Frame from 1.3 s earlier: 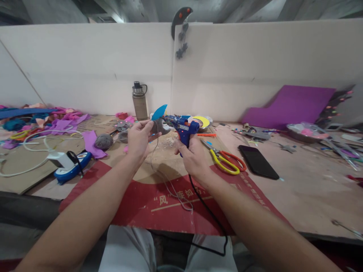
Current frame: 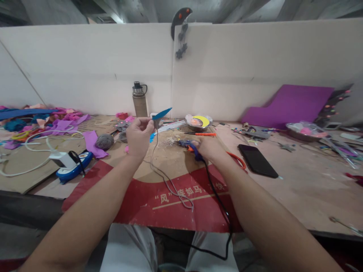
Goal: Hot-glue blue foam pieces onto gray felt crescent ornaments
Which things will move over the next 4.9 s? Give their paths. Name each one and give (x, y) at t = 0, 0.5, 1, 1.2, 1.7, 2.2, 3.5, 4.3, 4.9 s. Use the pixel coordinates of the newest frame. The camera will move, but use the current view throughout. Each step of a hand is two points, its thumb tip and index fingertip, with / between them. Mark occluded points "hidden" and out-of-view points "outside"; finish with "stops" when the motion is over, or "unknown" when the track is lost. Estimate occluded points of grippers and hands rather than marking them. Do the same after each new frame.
blue hot glue gun: (196, 135) (202, 144) stops
gray felt crescent with blue foam and yarn: (158, 119) (160, 121) (167, 128) (168, 127) (171, 127) (169, 128) (170, 132) (173, 127) (166, 132)
left hand: (153, 120)/(152, 121) (155, 121)/(154, 122) (163, 125)/(160, 127) (163, 125)/(160, 127) (162, 124)/(163, 125) (168, 125)/(165, 129) (169, 126)/(167, 133) (167, 122)/(172, 133) (170, 133)/(167, 134)

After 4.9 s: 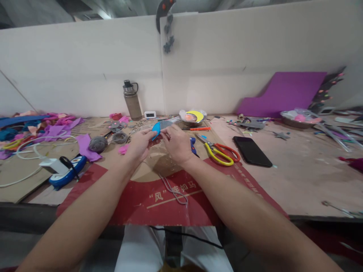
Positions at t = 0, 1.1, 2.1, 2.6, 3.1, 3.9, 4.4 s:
gray felt crescent with blue foam and yarn: (157, 131) (162, 127) (147, 124) (134, 119) stops
long translucent glue stick: hidden hidden hidden hidden hidden (148, 108) (157, 119)
left hand: (160, 131)/(158, 132) (157, 132)/(155, 131) (145, 135)/(143, 133) (134, 131)/(131, 130) stops
right hand: (162, 133)/(161, 135) (168, 125)/(169, 130) (183, 118)/(180, 118) (164, 125)/(160, 125) (161, 105)/(158, 106) (162, 110)/(162, 111) (162, 126)/(163, 123)

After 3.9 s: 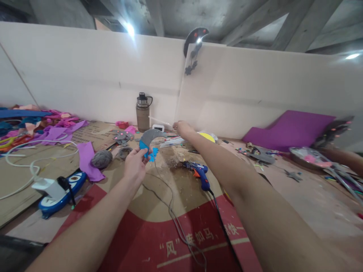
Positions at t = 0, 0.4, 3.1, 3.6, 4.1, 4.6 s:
gray felt crescent with blue foam and yarn: (150, 136) (150, 137) (158, 138) (159, 138) (165, 141) (217, 162)
long translucent glue stick: (161, 122) (166, 134) (223, 165) (225, 170) (225, 170) (226, 174)
left hand: (147, 149)/(145, 147) (148, 150)/(146, 148) (154, 152)/(152, 149) (154, 152)/(152, 149) (161, 155)/(159, 153) (209, 170)/(204, 167)
right hand: (175, 127)/(174, 128) (171, 142)/(172, 139) (244, 154)/(240, 155) (235, 173)/(243, 175) (238, 169)/(239, 168) (234, 176)/(231, 177)

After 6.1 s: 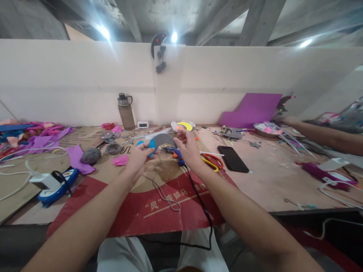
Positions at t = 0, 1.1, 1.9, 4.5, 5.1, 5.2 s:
gray felt crescent with blue foam and yarn: (162, 140) (164, 141) (168, 146) (150, 137) (162, 139) (162, 140)
left hand: (157, 148)/(154, 146) (160, 149)/(156, 147) (162, 152)/(163, 150) (146, 142)/(146, 140) (156, 146)/(156, 147) (157, 147)/(155, 148)
right hand: (176, 137)/(176, 132) (171, 143)/(175, 136) (175, 140)/(173, 144) (161, 143)/(163, 128) (165, 142)/(169, 142) (166, 142)/(169, 142)

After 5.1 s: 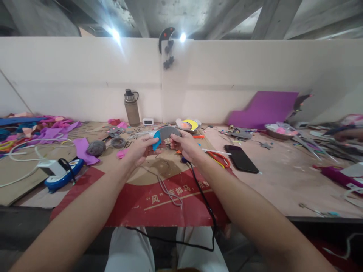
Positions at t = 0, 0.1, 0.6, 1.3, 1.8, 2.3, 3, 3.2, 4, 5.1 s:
blue hot glue gun: (183, 157) (183, 157) (183, 157) (181, 143) (180, 128) (171, 137) stops
gray felt crescent with blue foam and yarn: (166, 133) (166, 133) (159, 131) (153, 128) (154, 129) (152, 132) stops
long translucent glue stick: (211, 151) (211, 151) (211, 151) (207, 133) (231, 125) (225, 132) (227, 133) (228, 133) stops
left hand: (159, 139)/(160, 140) (160, 140)/(158, 142) (153, 138)/(153, 139) (149, 136)/(148, 135) (150, 138)/(149, 138) (150, 139)/(150, 139) (151, 138)/(151, 139) (152, 139)/(152, 138) (154, 139)/(153, 139) (155, 140)/(153, 140)
right hand: (169, 135)/(172, 136) (170, 135)/(173, 136) (179, 130)/(179, 135) (181, 149)/(184, 150) (178, 139)/(180, 131) (171, 146)/(170, 136) (172, 147)/(170, 136) (172, 147)/(170, 136) (172, 147)/(171, 132) (172, 146)/(172, 129)

